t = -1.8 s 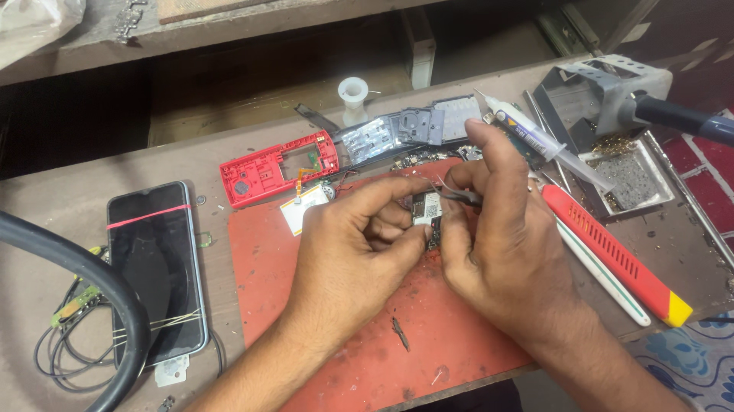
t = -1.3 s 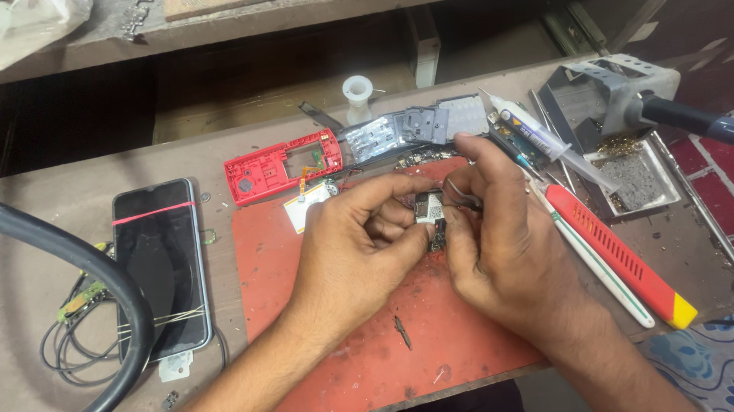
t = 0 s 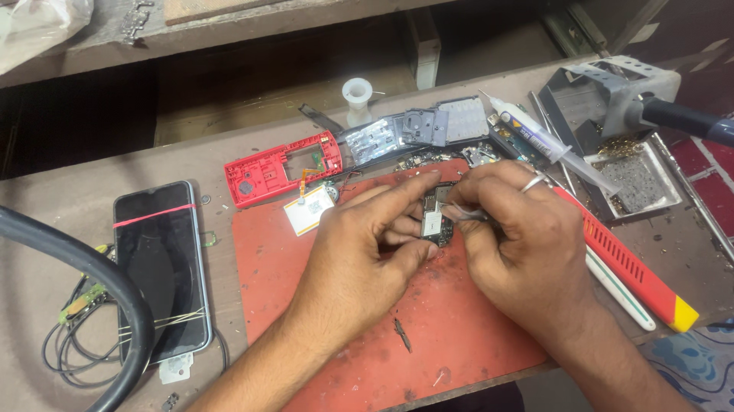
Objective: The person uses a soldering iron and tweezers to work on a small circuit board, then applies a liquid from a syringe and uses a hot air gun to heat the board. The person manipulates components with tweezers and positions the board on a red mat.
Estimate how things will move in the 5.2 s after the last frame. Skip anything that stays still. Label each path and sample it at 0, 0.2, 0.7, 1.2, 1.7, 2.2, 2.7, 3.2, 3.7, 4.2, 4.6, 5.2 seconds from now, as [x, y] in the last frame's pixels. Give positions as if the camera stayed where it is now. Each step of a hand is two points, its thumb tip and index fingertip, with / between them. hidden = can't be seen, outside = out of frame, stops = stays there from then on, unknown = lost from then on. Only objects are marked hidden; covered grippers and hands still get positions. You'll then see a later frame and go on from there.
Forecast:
small phone circuit board: [438, 215] [433, 212] [431, 213] [431, 212] [433, 211] [434, 206] [441, 242] [439, 243] [444, 228] [445, 217] stops
curved metal tweezers: [468, 214] [465, 219] [464, 222] [465, 226] [482, 224] [547, 174] [434, 96] [398, 96] [498, 82] [523, 202] [515, 199] [524, 218]
white label sticker: [432, 222] [430, 219] [428, 227] [444, 211] [462, 193] [482, 174] [379, 137] [360, 143] [366, 147] stops
left hand: [425, 250]/[435, 173] [426, 247]/[428, 171] [424, 247]/[427, 172] [423, 247]/[424, 172] [421, 248]/[425, 171] [422, 246]/[423, 170] [437, 283]/[440, 209] [435, 282]/[435, 211] [434, 269]/[433, 192] [424, 258]/[440, 168] [415, 257]/[439, 169] [413, 256]/[439, 173]
right hand: [467, 212]/[463, 203] [463, 217]/[458, 212] [467, 226]/[463, 215] [474, 226]/[463, 218] [476, 217]/[472, 220] [501, 168]/[508, 155] [402, 126]/[409, 116] [373, 141]/[410, 123] [463, 87]/[470, 92] [477, 198]/[466, 168] [477, 204]/[471, 173] [486, 218]/[483, 182]

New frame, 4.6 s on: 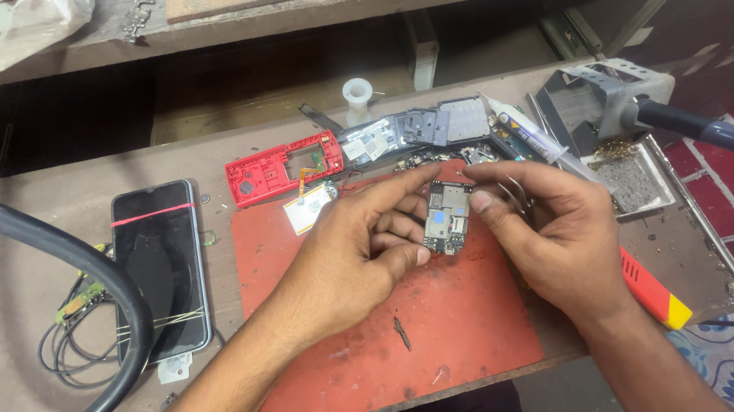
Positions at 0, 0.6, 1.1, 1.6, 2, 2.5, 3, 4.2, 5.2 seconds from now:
small phone circuit board: [447, 217] [446, 218] [407, 211] [410, 220] [413, 219] [415, 213] stops
curved metal tweezers: [516, 197] [524, 216] [535, 206] [528, 211] [550, 166] [515, 168] [530, 170] [723, 155] [481, 183]
flux syringe: [544, 144] [544, 144] [544, 144] [544, 144] [544, 144] [544, 144] [544, 144] [623, 59] [384, 160]
left hand: [416, 254]/[440, 166] [413, 253]/[440, 170] [397, 244]/[397, 168] [401, 255]/[397, 174] [407, 249]/[402, 197] [420, 231]/[421, 178] [420, 232]/[423, 185] [563, 83]/[600, 41] [394, 190]/[284, 61]
right hand: [478, 201]/[471, 170] [487, 215]/[484, 180] [496, 195]/[503, 162] [495, 199]/[500, 161] [531, 181]/[533, 142] [505, 185]/[515, 159] [524, 177]/[532, 162] [721, 162]/[712, 157] [486, 197]/[487, 183]

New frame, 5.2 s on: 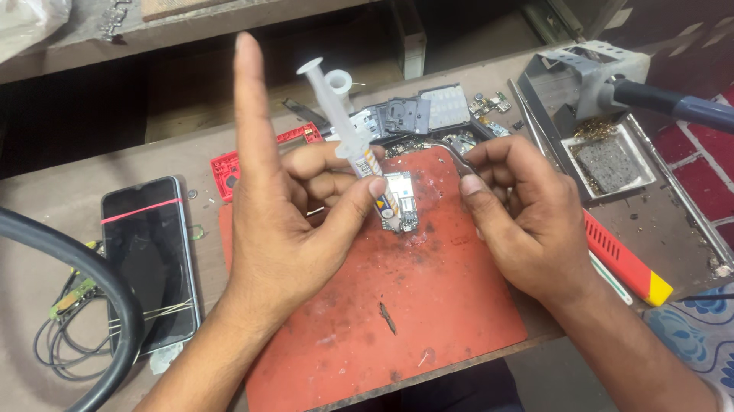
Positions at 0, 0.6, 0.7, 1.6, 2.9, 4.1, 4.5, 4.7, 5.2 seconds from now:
curved metal tweezers: [463, 167] [460, 167] [459, 167] [470, 192] [473, 215] stops
left hand: [369, 176]/[248, 49] [366, 172]/[268, 62] [366, 172]/[275, 68] [366, 173]/[285, 68] [358, 173]/[280, 74] [360, 177]/[280, 74] [366, 178]/[285, 71] [366, 180]/[288, 75] [372, 186]/[302, 85]
right hand: [469, 181]/[469, 167] [466, 181]/[466, 167] [465, 182]/[465, 168] [456, 201]/[454, 179] [456, 215]/[459, 218] stops

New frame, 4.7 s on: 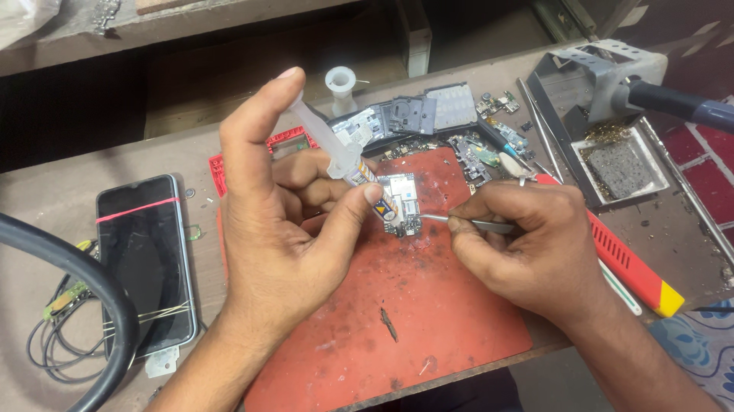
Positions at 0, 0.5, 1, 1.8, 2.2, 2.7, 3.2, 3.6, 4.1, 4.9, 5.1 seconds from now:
flux syringe: [346, 161] [356, 168] [359, 169] [387, 184] [388, 182] [386, 188] [378, 187] [372, 184] [356, 157] [342, 144] [341, 140]
left hand: [368, 187]/[287, 80] [374, 194]/[302, 90] [377, 194]/[307, 89] [407, 203]/[353, 112] [405, 205]/[354, 123] [402, 211]/[348, 146] [395, 209]/[342, 133] [390, 206]/[335, 127] [372, 186]/[289, 90] [363, 164]/[281, 73] [358, 165]/[276, 75]

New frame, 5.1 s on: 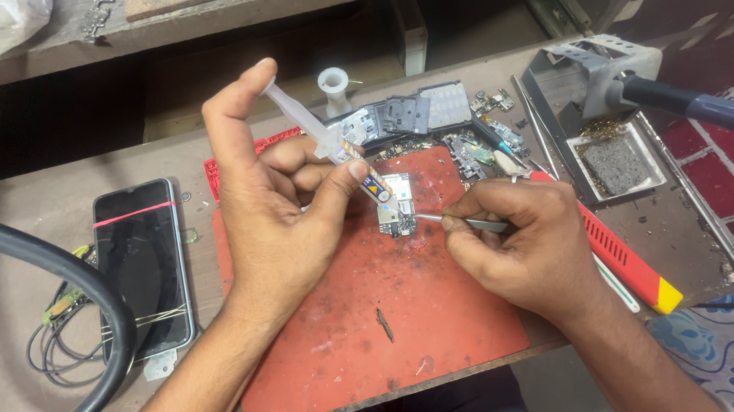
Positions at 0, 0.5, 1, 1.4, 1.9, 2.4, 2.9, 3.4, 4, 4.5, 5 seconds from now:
flux syringe: [331, 142] [327, 143] [323, 144] [325, 149] [376, 181] [391, 195] [400, 204] [407, 218] [407, 214] [366, 180] [347, 167]
left hand: [349, 166]/[265, 78] [344, 164]/[260, 73] [342, 164]/[258, 73] [347, 167]/[256, 76] [387, 204]/[346, 128] [394, 213]/[366, 144] [405, 221]/[382, 162] [397, 222]/[400, 170] [401, 217]/[393, 173] [382, 195]/[333, 122] [363, 188]/[297, 99]

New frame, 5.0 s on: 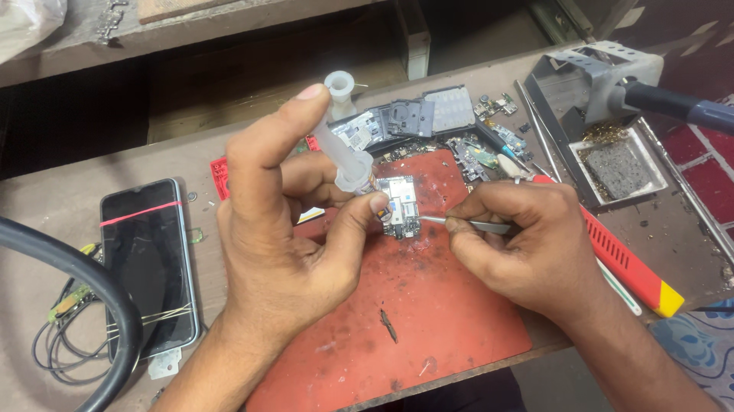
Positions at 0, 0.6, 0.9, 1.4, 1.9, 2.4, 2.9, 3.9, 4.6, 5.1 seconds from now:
flux syringe: [354, 169] [353, 173] [355, 176] [348, 172] [335, 164] [338, 163] [363, 164] [356, 166] stops
left hand: [370, 190]/[307, 101] [364, 193]/[307, 104] [366, 192]/[308, 105] [361, 190]/[290, 90] [350, 184]/[268, 87] [357, 183]/[261, 92] [382, 185]/[303, 95] [379, 184]/[292, 102] [371, 188]/[289, 109] [375, 187]/[294, 104]
right hand: [460, 226]/[459, 224] [459, 228]/[458, 224] [459, 227]/[457, 224] [460, 227]/[459, 223] [463, 221]/[462, 222] [467, 213]/[465, 214] [465, 224]/[463, 223] stops

